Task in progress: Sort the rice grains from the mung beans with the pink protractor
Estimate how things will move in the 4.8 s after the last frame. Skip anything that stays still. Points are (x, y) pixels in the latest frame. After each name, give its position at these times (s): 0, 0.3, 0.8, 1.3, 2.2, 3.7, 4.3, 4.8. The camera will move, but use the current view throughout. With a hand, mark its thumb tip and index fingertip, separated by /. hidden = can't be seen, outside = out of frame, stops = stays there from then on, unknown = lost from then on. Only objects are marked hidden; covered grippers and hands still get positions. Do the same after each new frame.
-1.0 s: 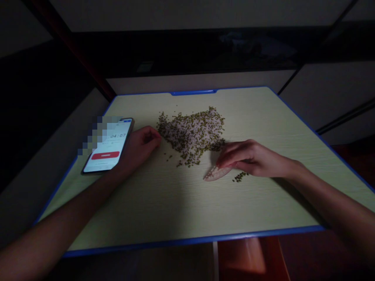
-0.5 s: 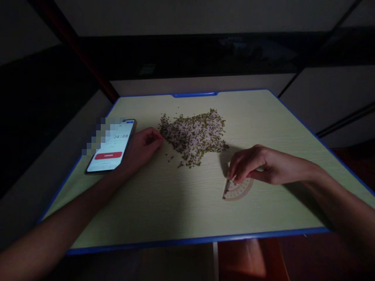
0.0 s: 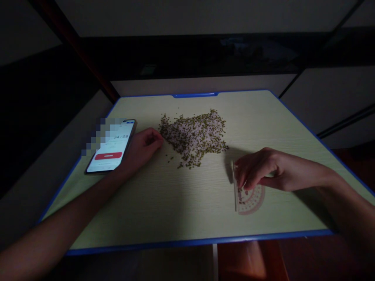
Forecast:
pink protractor: (248, 196) (252, 148) (258, 155) (242, 167) (233, 197) (249, 157) (258, 179) (253, 188)
small cluster of mung beans: (242, 187) (242, 182) (242, 182) (241, 183) (246, 203) (251, 207) stops
right hand: (250, 185)/(246, 200) (258, 153)/(255, 154) (257, 156)/(262, 155) (241, 169)/(246, 167) (240, 198)/(224, 194) (250, 159)/(240, 149) (259, 180)/(249, 169) (254, 191)/(243, 175)

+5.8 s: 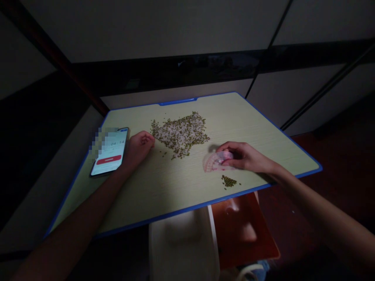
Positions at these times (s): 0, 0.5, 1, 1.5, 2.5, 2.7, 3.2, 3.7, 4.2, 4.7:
pink protractor: (217, 162) (220, 171) (226, 179) (228, 181) (232, 184) (232, 184) (232, 185) (234, 186) (234, 183) (231, 130)
small cluster of mung beans: (229, 182) (231, 184) (234, 190) (235, 192) (236, 195) (236, 195) (236, 195) (233, 199) hidden hidden
right hand: (223, 165)/(216, 155) (226, 173)/(217, 164) (230, 179)/(222, 170) (232, 181)/(224, 172) (235, 185)/(229, 176) (236, 185)/(230, 177) (237, 186)/(230, 177) (238, 187)/(231, 178) (239, 184)/(231, 173) (231, 131)/(231, 121)

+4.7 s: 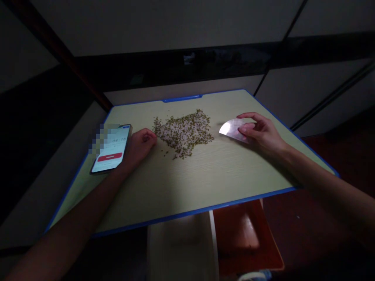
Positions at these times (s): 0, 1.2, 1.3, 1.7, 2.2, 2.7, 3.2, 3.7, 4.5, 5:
pink protractor: (237, 130) (222, 126) (220, 129) (218, 135) (217, 136) (226, 136) (225, 137) (224, 137) (223, 140) (222, 137)
right hand: (237, 131)/(238, 121) (225, 127)/(226, 125) (224, 130)/(222, 130) (217, 139)/(210, 139) (223, 136)/(220, 136) (230, 135)/(231, 133) (229, 135)/(230, 134) (227, 137)/(228, 136) stops

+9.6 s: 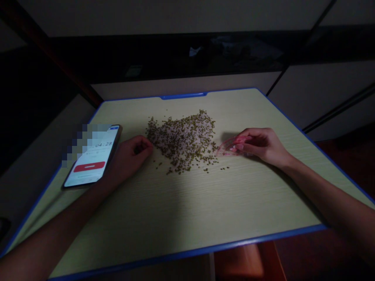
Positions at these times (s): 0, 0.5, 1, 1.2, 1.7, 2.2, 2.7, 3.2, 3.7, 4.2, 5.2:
pink protractor: (229, 148) (228, 148) (230, 148) (231, 150) (229, 152) (226, 153) (222, 156) (225, 164) (230, 182) (229, 198) (234, 152)
small cluster of mung beans: hidden hidden hidden hidden hidden (221, 167) (221, 167) (222, 173) (231, 189) (238, 199) (239, 199)
right hand: (234, 150)/(237, 146) (234, 150)/(237, 146) (235, 150)/(239, 147) (236, 152)/(239, 148) (234, 154)/(238, 150) (233, 154)/(235, 152) (231, 155)/(231, 154) (232, 163)/(232, 162) (235, 179)/(232, 179) (233, 192)/(233, 192) (234, 155)/(241, 152)

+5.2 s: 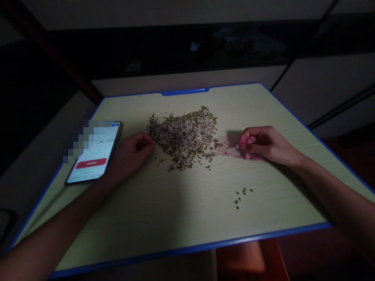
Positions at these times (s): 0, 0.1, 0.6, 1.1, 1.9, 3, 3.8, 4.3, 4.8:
pink protractor: (236, 149) (235, 148) (237, 149) (238, 157) (237, 151) (232, 150) (235, 152) (233, 154) (236, 158)
right hand: (237, 152)/(244, 149) (235, 150)/(244, 148) (239, 149)/(245, 148) (242, 158)/(249, 157) (238, 151)/(244, 151) (235, 152)/(242, 150) (237, 152)/(243, 152) (236, 155)/(243, 156) (238, 159)/(246, 159)

